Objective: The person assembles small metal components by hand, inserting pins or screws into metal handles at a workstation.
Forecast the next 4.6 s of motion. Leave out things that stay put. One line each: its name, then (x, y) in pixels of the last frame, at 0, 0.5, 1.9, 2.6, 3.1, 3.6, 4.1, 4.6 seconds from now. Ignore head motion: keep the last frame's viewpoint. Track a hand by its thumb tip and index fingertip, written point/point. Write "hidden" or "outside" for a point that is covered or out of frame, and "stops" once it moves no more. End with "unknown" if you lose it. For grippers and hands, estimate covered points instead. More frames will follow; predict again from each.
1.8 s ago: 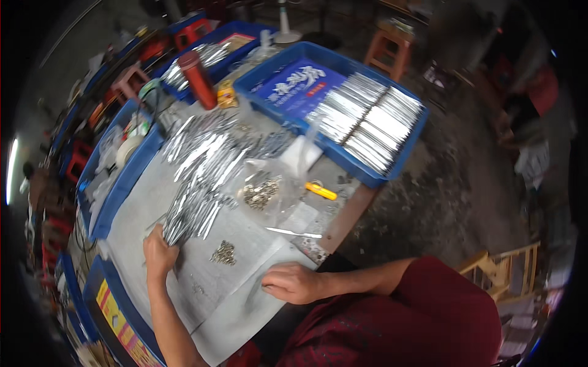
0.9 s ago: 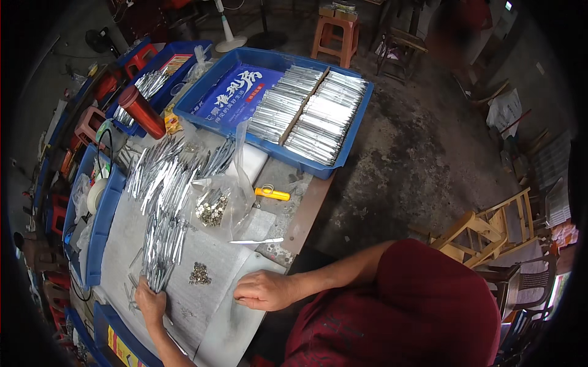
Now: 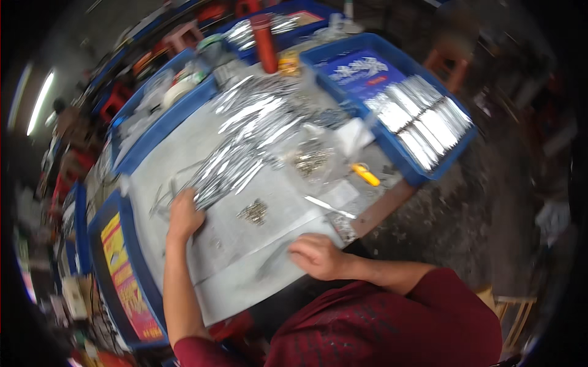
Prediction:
slim silver metal handle: hidden hidden hidden hidden hidden hidden (184, 251) (209, 269)
left hand: (193, 209)/(194, 193) (197, 210)/(196, 195) (173, 233)/(166, 225) (167, 231)/(164, 230) (196, 237)/(185, 233) (186, 229)/(178, 227) (184, 259)/(182, 256) (213, 280)/(210, 275)

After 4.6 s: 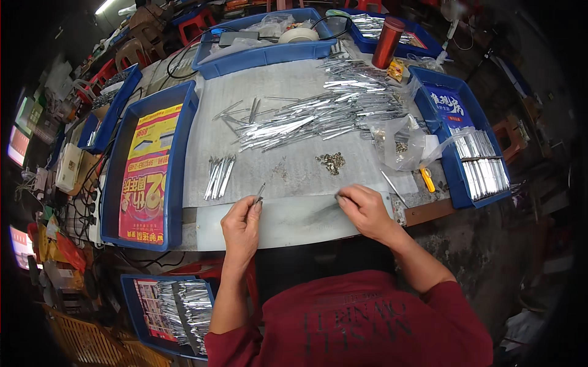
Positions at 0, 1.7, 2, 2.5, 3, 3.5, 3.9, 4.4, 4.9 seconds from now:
slim silver metal handle: (260, 193) hidden (266, 197) (265, 197) (265, 196) (266, 196) (265, 197) (288, 195) (302, 194)
right hand: (344, 198)/(343, 193) (311, 185)/(302, 180) (314, 175)/(309, 171) (310, 177)/(311, 177) (309, 178)/(309, 176) (309, 177)/(309, 177) (307, 176)/(308, 174) (311, 189)/(314, 188) (317, 196)/(319, 200)

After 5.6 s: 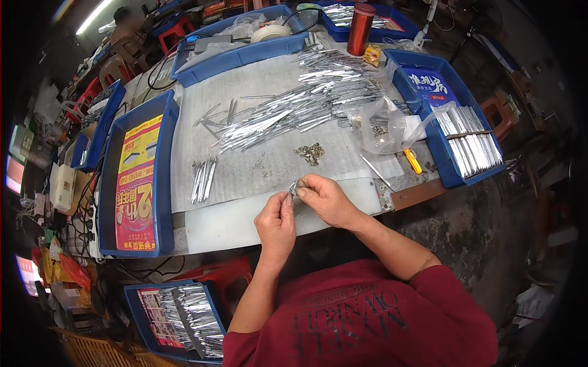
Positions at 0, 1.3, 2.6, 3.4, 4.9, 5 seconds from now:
left hand: (289, 196)/(289, 194) (295, 199)/(294, 195) (299, 199)/(302, 198) (287, 198)/(289, 196) stops
right hand: (299, 190)/(301, 194) (303, 186)/(306, 185) (308, 177)/(308, 187) (333, 151)/(332, 147) (334, 157)/(333, 158) (334, 156)/(333, 158)

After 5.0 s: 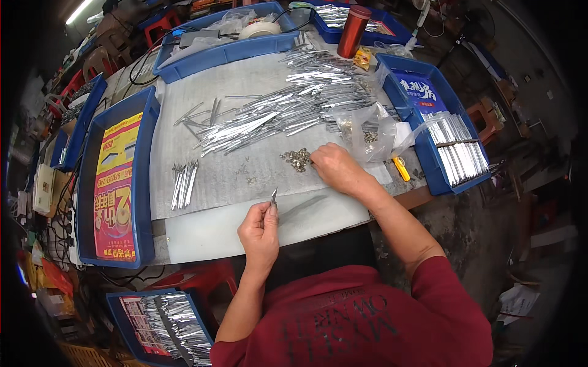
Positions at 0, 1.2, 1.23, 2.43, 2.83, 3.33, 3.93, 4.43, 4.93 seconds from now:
slim silver metal handle: (273, 198) (280, 195) (280, 195) (297, 192) stops
left hand: (274, 208)/(275, 204) (278, 207)/(279, 192) (278, 207)/(279, 192) (294, 202)/(293, 187) stops
right hand: (321, 161)/(319, 163) (318, 158)/(319, 158) (318, 158)/(319, 158) (303, 185)/(297, 191) (302, 184)/(296, 193) (305, 179)/(301, 192) (307, 175)/(304, 177) (306, 180)/(303, 181) (302, 191)/(306, 188)

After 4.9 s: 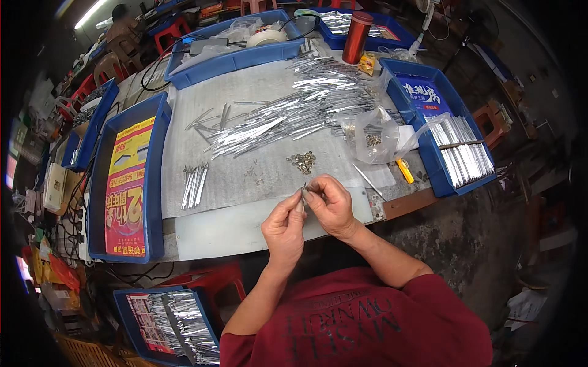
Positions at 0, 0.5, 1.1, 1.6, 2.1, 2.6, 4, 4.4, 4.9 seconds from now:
slim silver metal handle: (304, 195) (308, 197) (311, 200) (287, 218) hidden hidden hidden hidden (236, 174)
right hand: (307, 192)/(311, 189) (311, 192)/(315, 192) (315, 196)/(317, 194) (333, 201)/(336, 201) (346, 194)/(341, 200) (345, 194)/(342, 199) (342, 198)/(343, 204) (341, 198)/(341, 203) (334, 200)/(337, 202)

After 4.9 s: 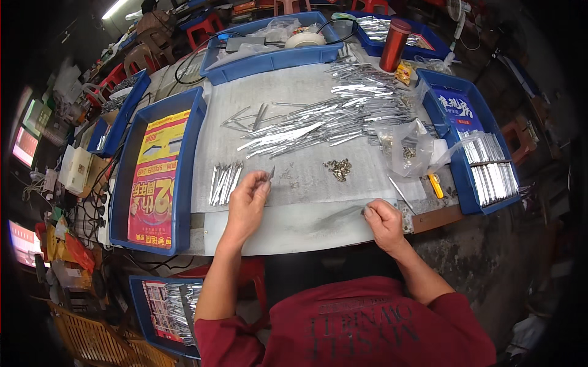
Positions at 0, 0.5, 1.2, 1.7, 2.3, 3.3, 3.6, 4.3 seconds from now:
slim silver metal handle: (271, 175) (277, 195) (280, 197) (280, 196) (302, 199) (312, 205) stops
left hand: (267, 183)/(268, 177) (276, 203)/(275, 198) (277, 204)/(276, 199) (278, 204)/(275, 198) (299, 207)/(297, 201) (308, 212)/(313, 204) stops
right hand: (366, 209)/(368, 211) (333, 193)/(332, 188) (307, 176)/(309, 176) (310, 175)/(311, 174) (316, 198)/(317, 201) (321, 204)/(320, 205) stops

